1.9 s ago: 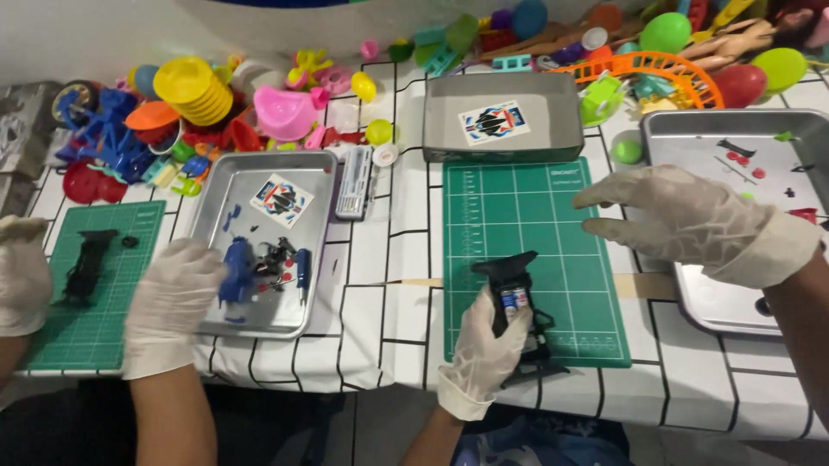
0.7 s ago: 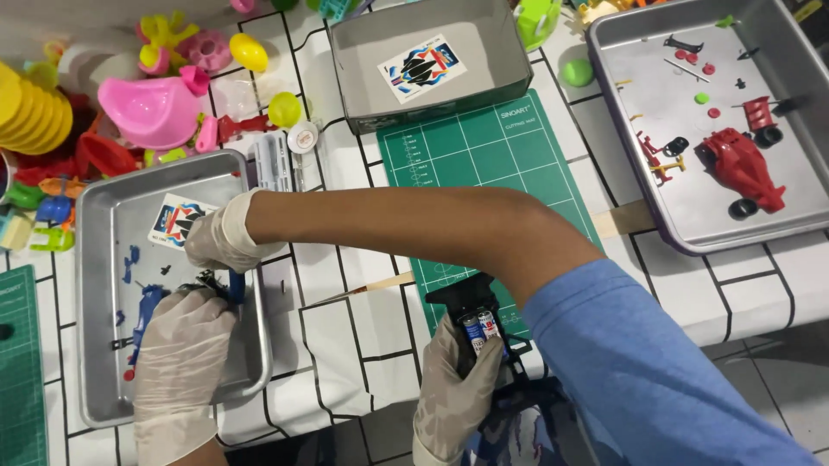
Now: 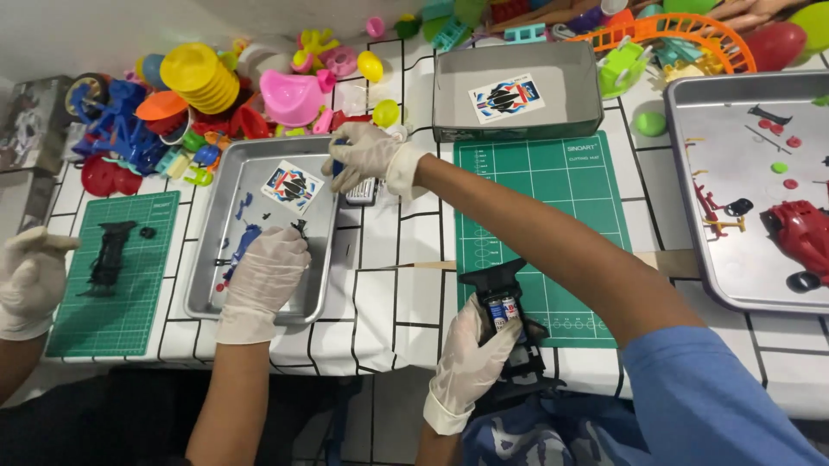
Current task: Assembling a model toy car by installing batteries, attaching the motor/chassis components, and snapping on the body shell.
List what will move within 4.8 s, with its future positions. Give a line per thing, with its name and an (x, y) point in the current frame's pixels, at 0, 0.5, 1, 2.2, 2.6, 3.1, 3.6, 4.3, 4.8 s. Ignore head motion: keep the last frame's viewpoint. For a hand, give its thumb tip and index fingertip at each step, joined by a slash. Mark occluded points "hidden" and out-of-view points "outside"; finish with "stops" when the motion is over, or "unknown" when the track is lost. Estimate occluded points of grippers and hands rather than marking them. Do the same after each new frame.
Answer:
black toy car chassis: (505, 320) (519, 320) (548, 352) (562, 360) (567, 360) (563, 365) stops
blue-handled screwdriver: (338, 163) (525, 146) (649, 333) (659, 340) (664, 343) (664, 345) (666, 345) (668, 352) (670, 362)
blue and white battery: (510, 309) (524, 308) (555, 347) (569, 356) (576, 357) (571, 361) (575, 359) (573, 365) (575, 366)
blue and white battery: (497, 313) (510, 311) (538, 350) (552, 359) (557, 360) (554, 364) (558, 362) (556, 368) (558, 369)
left hand: (518, 318)/(512, 295) (534, 317)/(533, 300) (565, 361)/(558, 346) (579, 371)/(572, 369) (588, 368)/(587, 359) (581, 373)/(564, 393) (587, 373)/(586, 368) (585, 380)/(583, 370) (586, 379)/(583, 385)
right hand: (326, 152)/(330, 160) (511, 150)/(508, 151) (641, 336)/(647, 321) (665, 349)/(652, 333) (664, 349)/(658, 335) (665, 350)/(655, 336) (666, 349)/(656, 335) (673, 360)/(660, 341) (677, 372)/(665, 358)

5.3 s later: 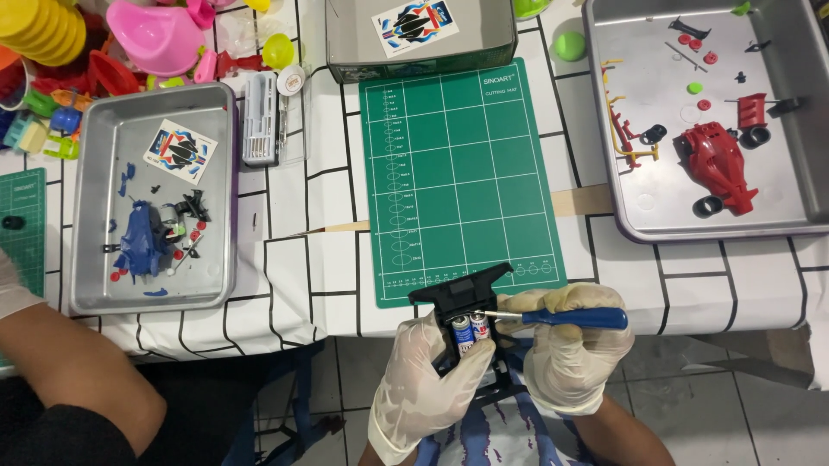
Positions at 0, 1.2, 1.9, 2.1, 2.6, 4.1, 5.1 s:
black toy car chassis: (471, 331) (472, 332) (472, 334) (473, 335) (474, 335) (476, 336) (449, 285)
blue-handled screwdriver: (561, 317) (562, 317) (567, 321) (568, 321) (566, 321) (567, 319) (487, 282)
blue and white battery: (481, 328) (481, 328) (481, 329) (482, 330) (483, 330) (484, 329) (471, 267)
blue and white battery: (462, 333) (463, 333) (463, 334) (464, 336) (465, 337) (467, 336) (442, 281)
left hand: (476, 340)/(480, 344) (492, 342)/(491, 338) (488, 344)/(483, 348) (493, 345)/(490, 349) (491, 345)/(481, 361) (495, 343)/(482, 364) (432, 253)/(429, 299)
right hand: (569, 327)/(562, 305) (570, 326)/(564, 304) (576, 331)/(571, 308) (576, 331)/(572, 310) (571, 333)/(570, 308) (573, 328)/(568, 306) (450, 282)/(450, 264)

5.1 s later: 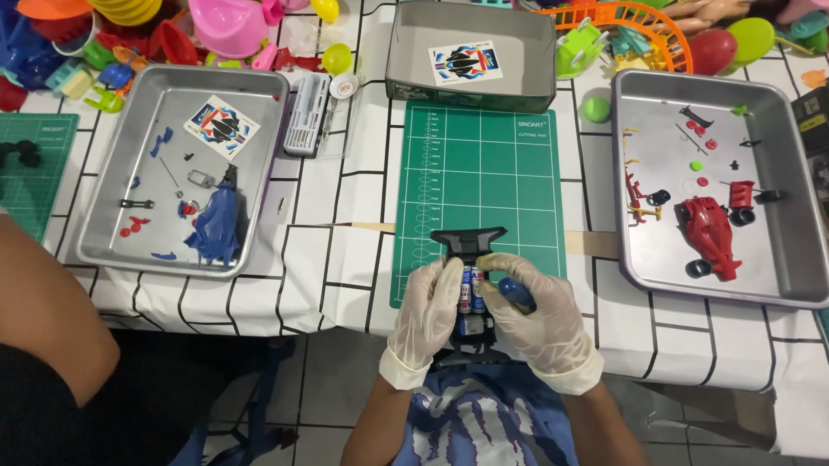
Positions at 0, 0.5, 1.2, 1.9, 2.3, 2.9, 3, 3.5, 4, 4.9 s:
black toy car chassis: (470, 293) (478, 282) (493, 294) (478, 272) (482, 272) (479, 267) (477, 266) (481, 273) (484, 244) (487, 282)
blue-handled screwdriver: (513, 291) (502, 262) (219, 126) (516, 270) (495, 274) (506, 270) (517, 265) (210, 139) (272, 153) (382, 180)
blue and white battery: (478, 287) hidden hidden (236, 182) stops
blue and white battery: (465, 287) hidden hidden (477, 270) hidden hidden hidden hidden (223, 188) (223, 188)
left hand: (459, 260)/(450, 302) (470, 245)/(465, 283) (470, 248)/(477, 267) (477, 265)/(469, 253) (466, 256)/(466, 271) (463, 245)/(463, 279) (462, 248)/(460, 271) (452, 247)/(455, 269) (454, 238)/(456, 255) (470, 253)/(473, 275)
right hand: (477, 287)/(481, 270) (477, 269)/(483, 248) (210, 160)/(228, 152) (480, 258)/(467, 229) (476, 271)/(470, 238) (485, 276)/(480, 245) (480, 269)/(485, 238) (210, 164)/(221, 149) (230, 156)/(242, 147) (362, 158)/(387, 140)

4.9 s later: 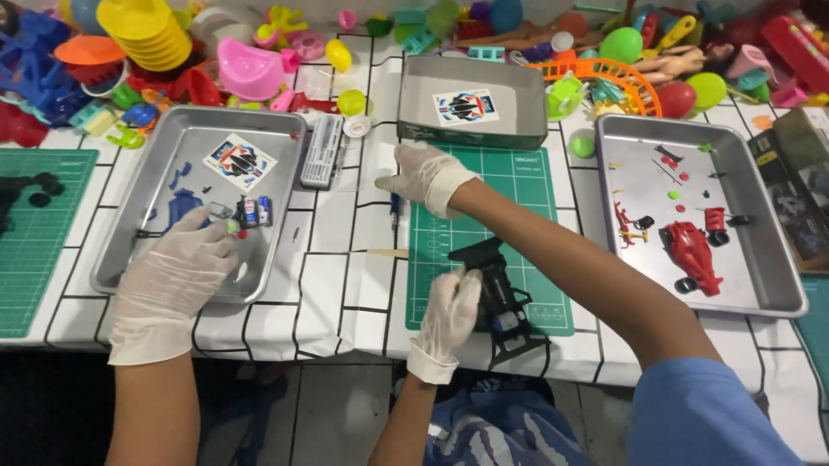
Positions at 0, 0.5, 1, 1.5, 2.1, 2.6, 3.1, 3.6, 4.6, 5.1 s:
black toy car chassis: (499, 300) (488, 305) (502, 296) (489, 307) (499, 302) (528, 304) (529, 310) stops
left hand: (482, 273)/(484, 294) (469, 292)/(454, 283) (470, 285)/(459, 303) (471, 283)/(460, 295) (478, 283)/(472, 308) (515, 289)/(489, 311) (508, 306)/(495, 304) (507, 311)/(498, 306) stops
right hand: (380, 185)/(402, 169) (517, 275)/(513, 259) (511, 279)/(508, 265) (747, 193)/(740, 185) (712, 185)/(706, 179) (576, 278)/(574, 273) (541, 287)/(543, 276) (538, 291)/(554, 276) (557, 292)/(559, 272) (536, 289)/(541, 257)

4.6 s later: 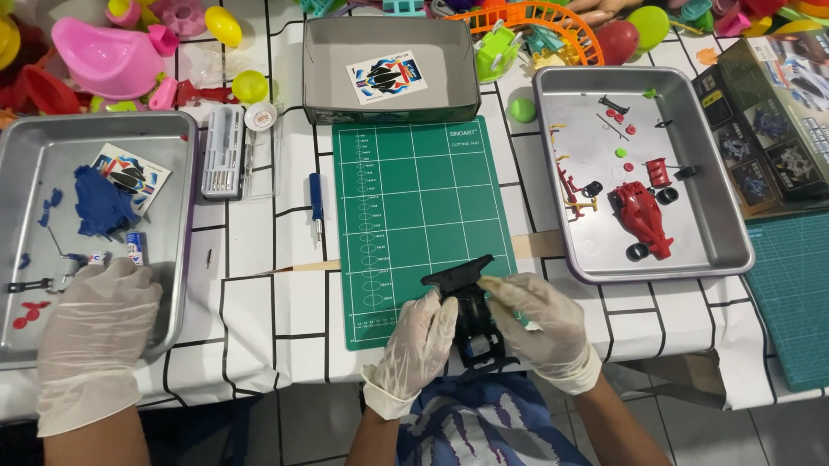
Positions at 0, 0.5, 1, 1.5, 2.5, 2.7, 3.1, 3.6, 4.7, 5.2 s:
black toy car chassis: (474, 315) (472, 316) (470, 315) (455, 310) (445, 291) (448, 292) (449, 294) (466, 303) (475, 308) (476, 317)
small black plastic clip: hidden hidden hidden hidden hidden hidden (646, 180) (659, 158) hidden hidden
left hand: (451, 310)/(442, 319) (451, 310)/(443, 315) (451, 307)/(449, 309) (432, 303)/(428, 290) (415, 288)/(413, 270) (413, 293)/(406, 269) (415, 291)/(410, 267) (439, 283)/(448, 296) (462, 298)/(450, 320) (462, 327)/(456, 291)
right hand: (495, 294)/(493, 277) (473, 294)/(477, 254) (467, 293)/(463, 259) (578, 254)/(553, 260) (664, 196)/(658, 182) (681, 185)/(673, 168) (661, 198)/(655, 181) (676, 169)/(673, 166) (494, 287)/(485, 264) (488, 295)/(480, 286)

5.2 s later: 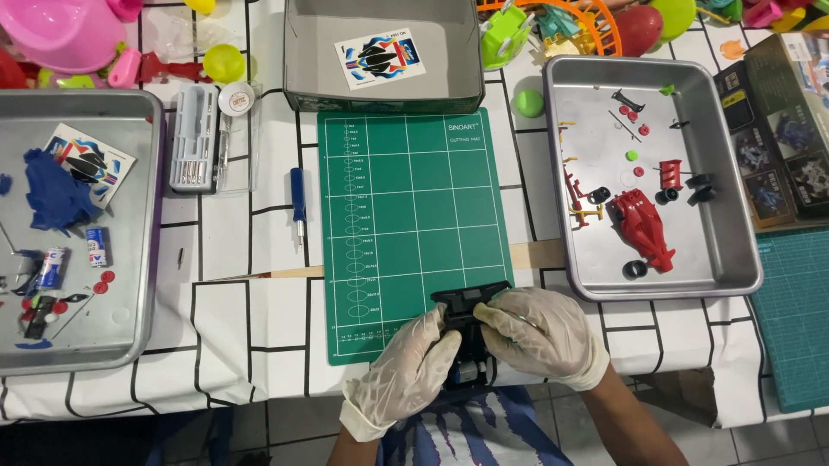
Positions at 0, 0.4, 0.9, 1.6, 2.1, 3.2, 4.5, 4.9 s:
black toy car chassis: (469, 339) (469, 340) (460, 341) (459, 343) (460, 344) (478, 353) (399, 267) (419, 276)
red car body shell: (641, 228) (641, 228) (641, 228) (641, 228) (641, 228) (641, 228) (644, 220) (662, 203)
left hand: (453, 347)/(448, 307) (457, 348)/(450, 317) (445, 333)/(428, 347) (436, 340)/(445, 345) (433, 331)/(442, 333) (458, 368)/(458, 353) (368, 303)/(347, 288) (395, 304)/(377, 286)
right hand: (483, 316)/(475, 309) (485, 325)/(475, 313) (478, 336)/(480, 322) (480, 335)/(488, 320) (475, 326)/(487, 324) (497, 364)/(492, 350) (655, 248)/(686, 209) (671, 230)/(684, 187)

